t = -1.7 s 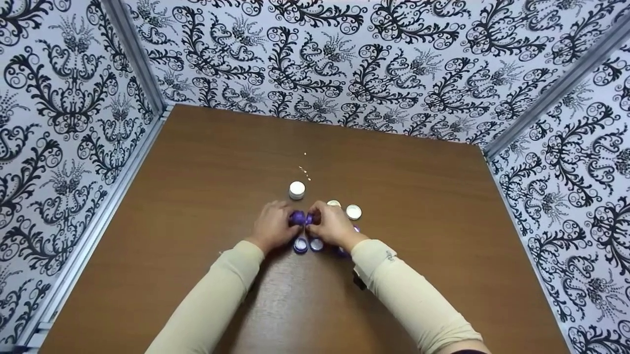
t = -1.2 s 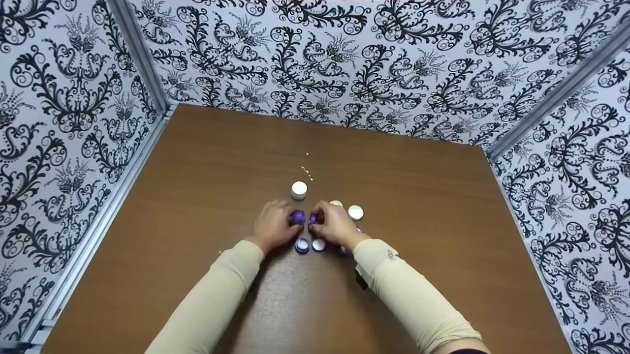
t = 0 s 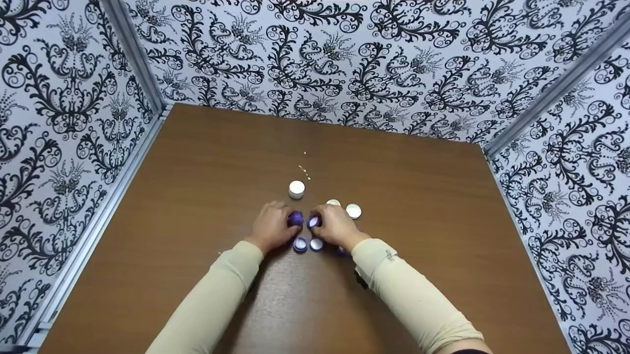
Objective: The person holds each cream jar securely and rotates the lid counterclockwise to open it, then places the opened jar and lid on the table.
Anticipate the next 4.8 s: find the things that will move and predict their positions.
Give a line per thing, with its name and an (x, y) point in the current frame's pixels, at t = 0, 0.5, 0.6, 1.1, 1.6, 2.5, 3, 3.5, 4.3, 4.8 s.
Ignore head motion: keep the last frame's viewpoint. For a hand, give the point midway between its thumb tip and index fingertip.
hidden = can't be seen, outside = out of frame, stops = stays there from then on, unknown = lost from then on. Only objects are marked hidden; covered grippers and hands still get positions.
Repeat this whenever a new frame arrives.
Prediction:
left hand: (297, 224) (299, 225) (299, 225) (300, 225) (303, 225) (305, 225) (302, 225) (287, 211) (296, 196) (298, 195)

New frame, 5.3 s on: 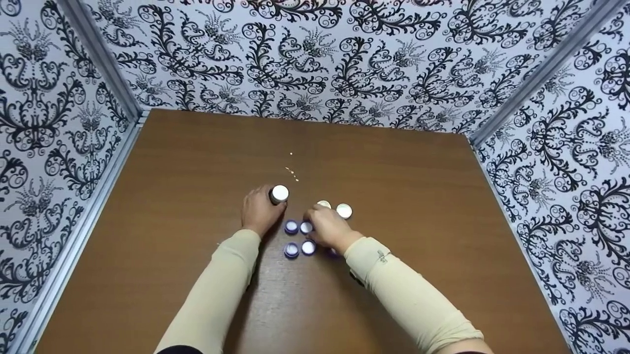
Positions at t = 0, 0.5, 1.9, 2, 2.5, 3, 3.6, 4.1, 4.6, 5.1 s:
white cream jar with lid: (279, 195) (275, 199) (292, 205) stops
left hand: (281, 199) (277, 202) (292, 209) stops
right hand: (309, 232) (310, 232) (297, 205) stops

